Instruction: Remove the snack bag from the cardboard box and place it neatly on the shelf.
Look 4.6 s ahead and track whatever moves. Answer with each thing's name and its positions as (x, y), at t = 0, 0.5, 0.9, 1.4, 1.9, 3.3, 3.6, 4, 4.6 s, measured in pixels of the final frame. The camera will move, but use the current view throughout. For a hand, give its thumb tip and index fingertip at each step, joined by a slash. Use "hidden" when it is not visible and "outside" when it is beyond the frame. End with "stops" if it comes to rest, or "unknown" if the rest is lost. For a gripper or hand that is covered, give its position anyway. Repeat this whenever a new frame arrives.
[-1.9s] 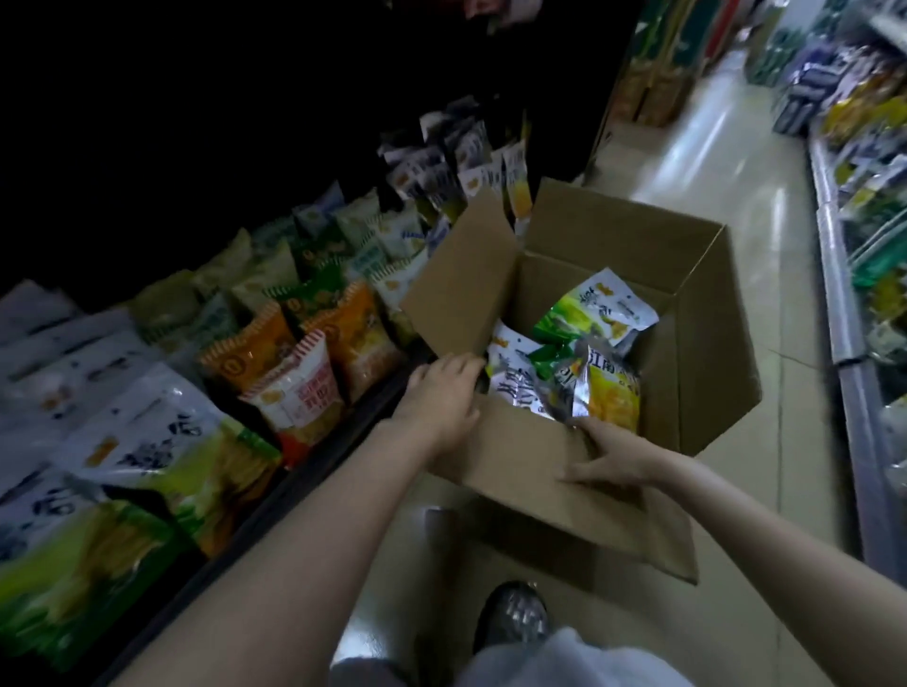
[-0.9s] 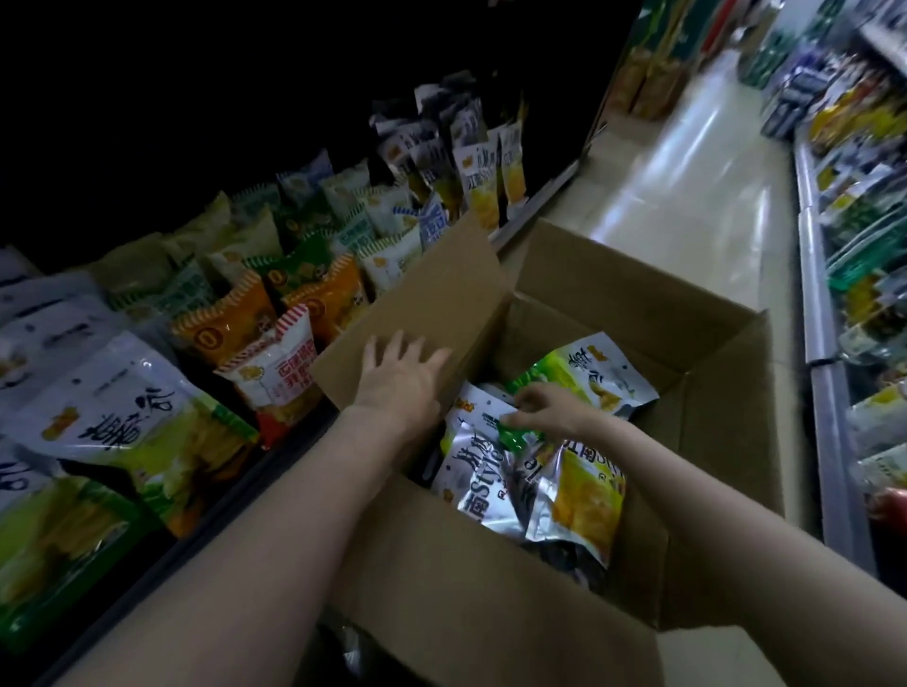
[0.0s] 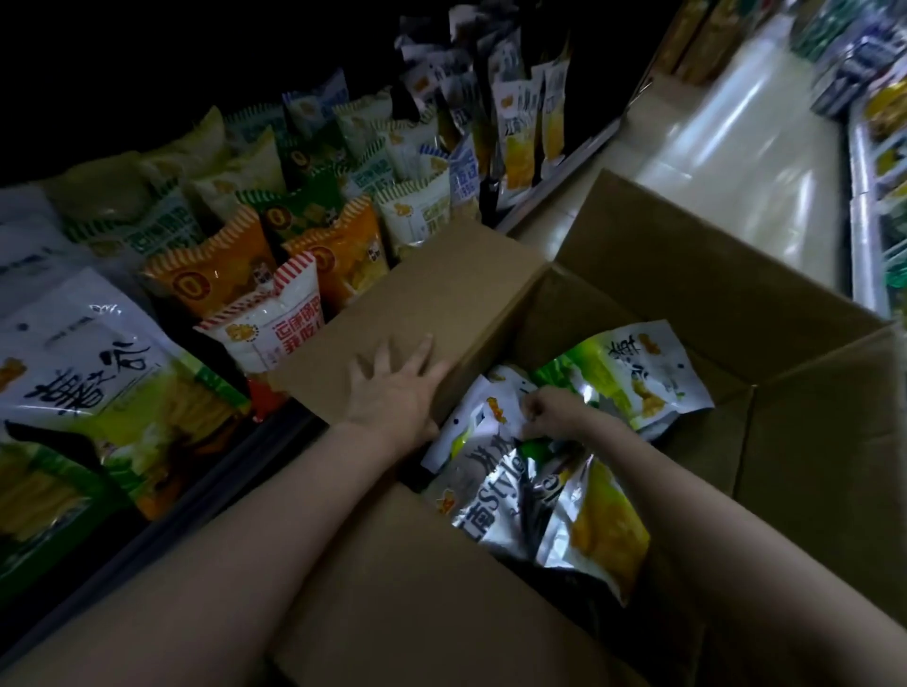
open cardboard box: (581, 460) (563, 477) (535, 454) (535, 454) (535, 454) (535, 454) hidden hidden hidden
white and lime snack bag with orange bottom: (482, 418) (492, 425) (502, 381) (470, 374) (318, 215) outside outside outside outside
white and lime snack bag with green bottom: (624, 375) (624, 375) (624, 375) (619, 398) hidden outside outside outside outside
left hand: (434, 418)/(457, 346) (453, 421)/(461, 347) (462, 314)/(463, 329) (418, 311)/(413, 341) (181, 166)/(205, 205) outside outside outside outside
right hand: (527, 428)/(539, 418) (549, 373)/(555, 374) (597, 305)/(583, 316) (557, 386)/(552, 382) (697, 223)/(654, 236) outside outside outside outside

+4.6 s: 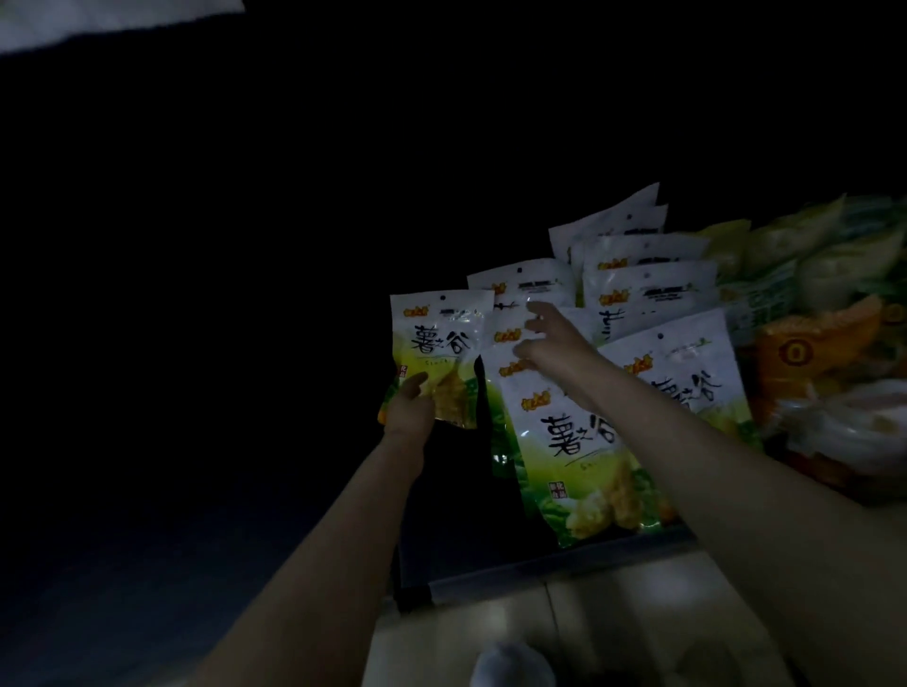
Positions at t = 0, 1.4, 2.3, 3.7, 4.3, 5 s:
white and lime snack bag with green bottom: outside outside outside (432, 468) (376, 421) (432, 352)
white and lime snack bag with orange bottom: hidden outside outside (429, 407) (444, 437) (436, 428)
left hand: (423, 402)/(423, 373) outside outside (345, 443)/(368, 411) (445, 517)/(399, 482) (419, 429)/(381, 412)
right hand: (515, 347)/(524, 300) outside unknown

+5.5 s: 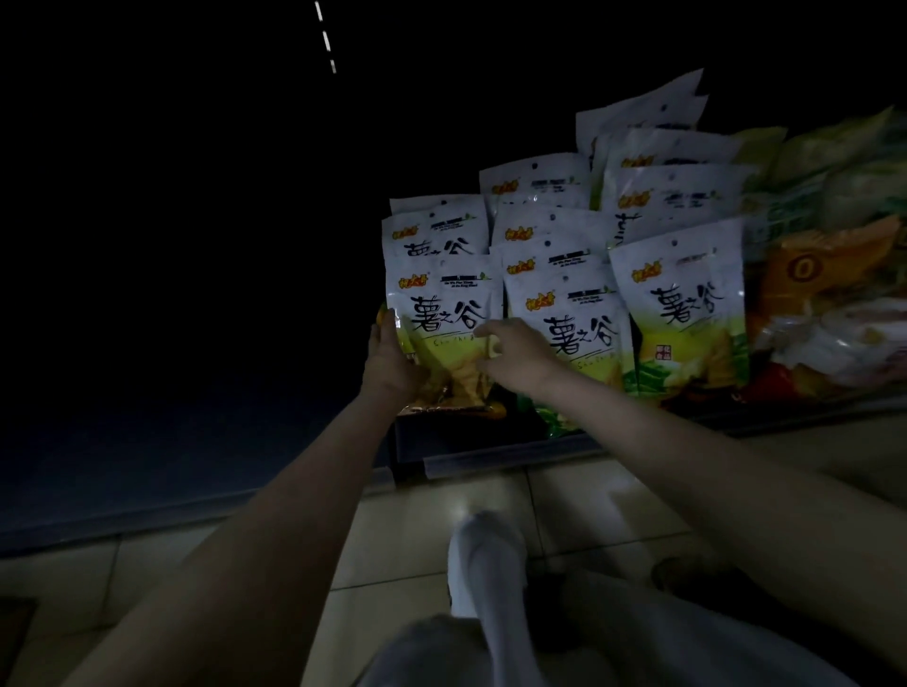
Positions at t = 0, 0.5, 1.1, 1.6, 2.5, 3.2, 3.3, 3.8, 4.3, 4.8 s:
white and lime snack bag with orange bottom: (445, 333) (437, 313) stops
left hand: (428, 368)/(395, 310) (736, 314)/(693, 226) outside outside outside outside outside outside outside outside
right hand: (472, 356)/(474, 320) outside outside outside outside outside outside outside outside unknown

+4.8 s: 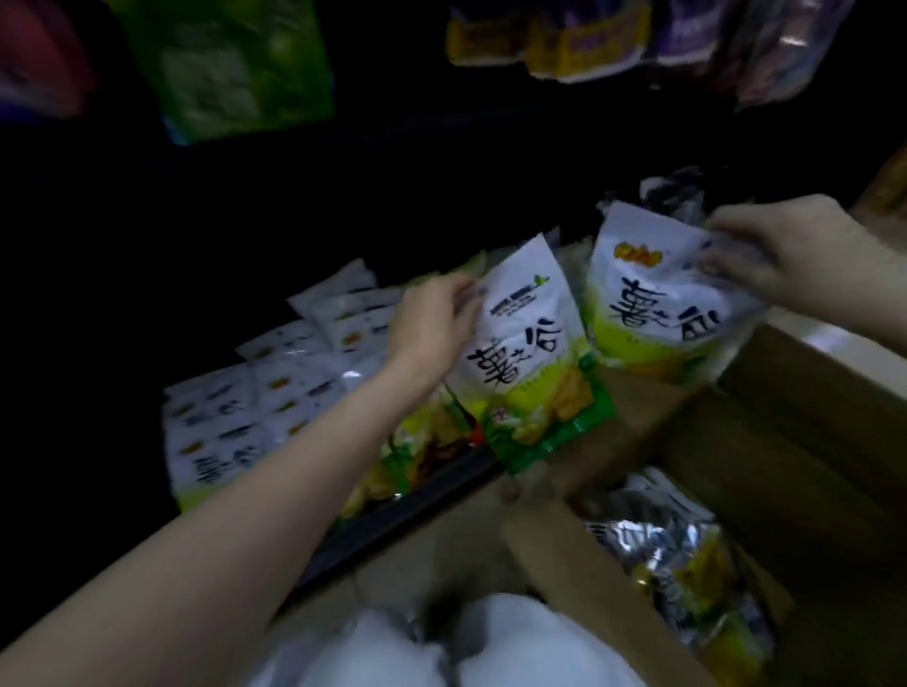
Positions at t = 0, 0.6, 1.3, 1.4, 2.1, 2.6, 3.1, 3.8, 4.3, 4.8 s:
open cardboard box: (716, 531) (716, 531) (716, 531) (716, 531) (716, 531) (716, 531) (716, 531) (716, 531) (716, 531) (727, 563)
white and lime snack bag with green bottom: (531, 354) (204, 535) (227, 500) (224, 497) (236, 474) (201, 428) (224, 436) (224, 436) (224, 436) hidden
white and lime snack bag with green bottom: (666, 300) (295, 442) (299, 403) (299, 403) (291, 378) (247, 495) (253, 514) (266, 500) (251, 490) (251, 490)
left hand: (475, 292)/(473, 288) (166, 468)/(174, 460) (218, 574)/(252, 519) (213, 566)/(254, 497) (199, 532)/(239, 465) (230, 552)/(172, 503) (239, 558)/(161, 511) (207, 525)/(149, 480) (476, 409)/(477, 345) (618, 462)/(634, 408)
right hand: (705, 260)/(714, 242) (267, 394)/(249, 382) (276, 366)/(262, 357) (278, 368)/(265, 357) (263, 341)/(247, 330) (233, 438)/(185, 427) (252, 561)/(209, 478) (304, 476)/(277, 424) (653, 430)/(648, 376) (645, 512)/(646, 471)

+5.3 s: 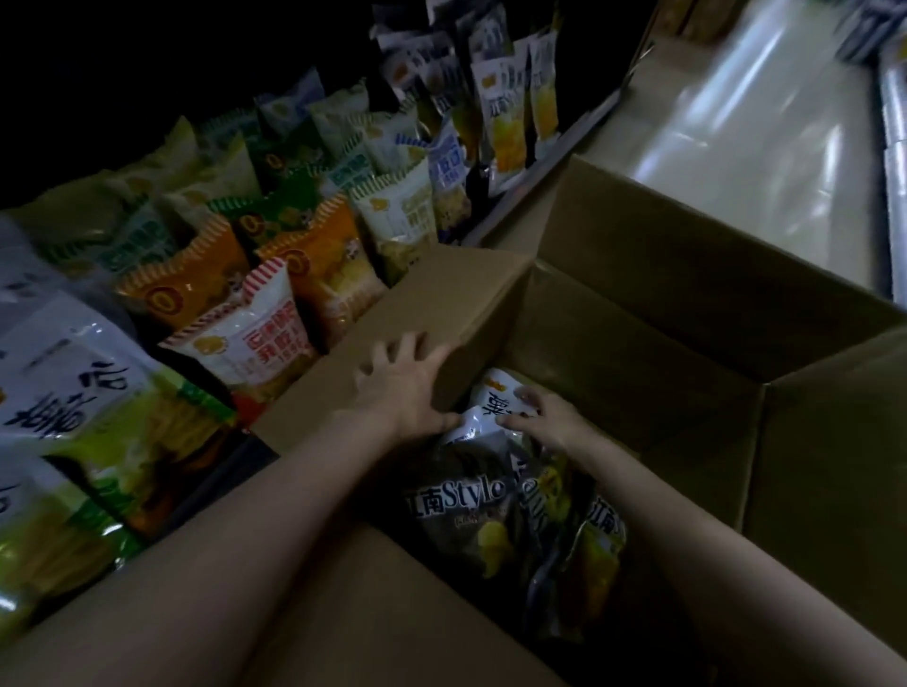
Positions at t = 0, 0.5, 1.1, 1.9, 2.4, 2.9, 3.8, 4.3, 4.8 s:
open cardboard box: (574, 453) (558, 426) (592, 487) (130, 513) stops
white and lime snack bag with orange bottom: (496, 404) (496, 407) (513, 390) (455, 231) (448, 281) (350, 158) hidden outside outside
white and lime snack bag with orange bottom: hidden hidden (462, 474) (462, 474) (445, 457) hidden hidden outside outside
white and lime snack bag with orange bottom: hidden hidden hidden hidden hidden (637, 161) hidden outside outside
left hand: (463, 418)/(462, 333) (463, 419)/(466, 333) (447, 421)/(453, 333) (411, 187)/(400, 168) (376, 237)/(380, 258) (243, 35)/(272, 81) unknown
right hand: (492, 414)/(513, 392) (476, 426)/(515, 391) (537, 385)/(528, 392) (509, 416)/(522, 367) (476, 447)/(481, 428) (630, 244)/(643, 219) outside outside outside

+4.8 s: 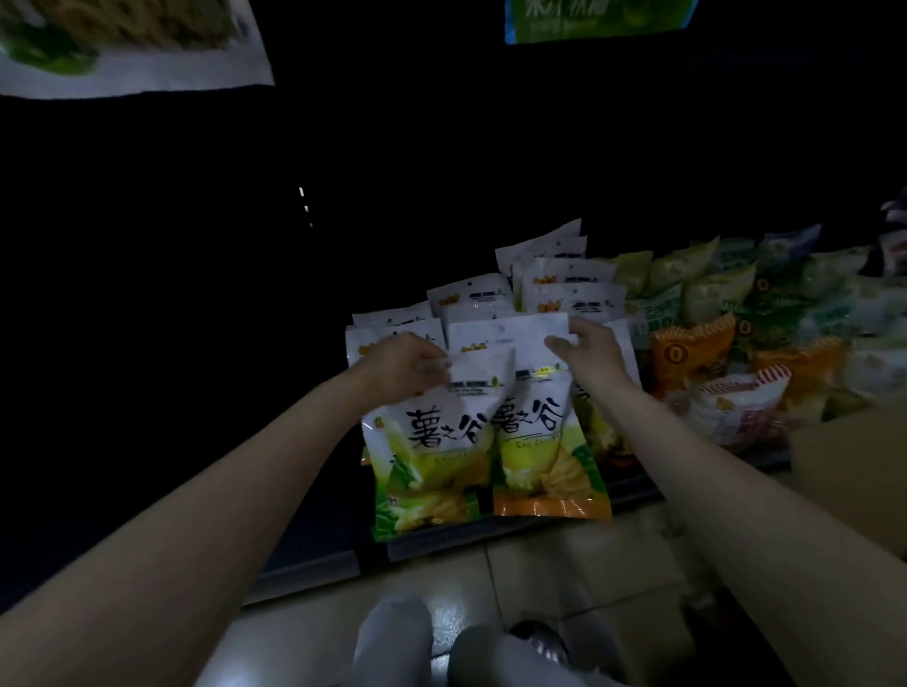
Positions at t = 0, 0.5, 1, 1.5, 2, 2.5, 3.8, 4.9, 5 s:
white and lime snack bag with orange bottom: (442, 425) (479, 455) (447, 418) (428, 422) (425, 423) (420, 427) (525, 407) (531, 421) (530, 419)
white and lime snack bag with orange bottom: (546, 432) (549, 421) (544, 420) (518, 426) stops
white and lime snack bag with orange bottom: (510, 347) (509, 351) (521, 329) (521, 329) (503, 322) (506, 282) (636, 391) (630, 424) (632, 415)
left hand: (448, 365)/(445, 366) (465, 388)/(454, 374) (424, 365)/(428, 363) (419, 361)/(409, 341) (416, 364)/(408, 359) (409, 364)/(403, 353) (510, 343)/(497, 333) (523, 363)/(518, 361) (520, 361)/(514, 357)
right hand: (545, 332)/(556, 316) (556, 443)/(559, 381) (529, 490)/(548, 401) (517, 493)/(525, 411) (502, 330)/(525, 277) (535, 232)/(533, 213) (637, 328)/(608, 319) (637, 370)/(638, 363) (639, 358)/(636, 352)

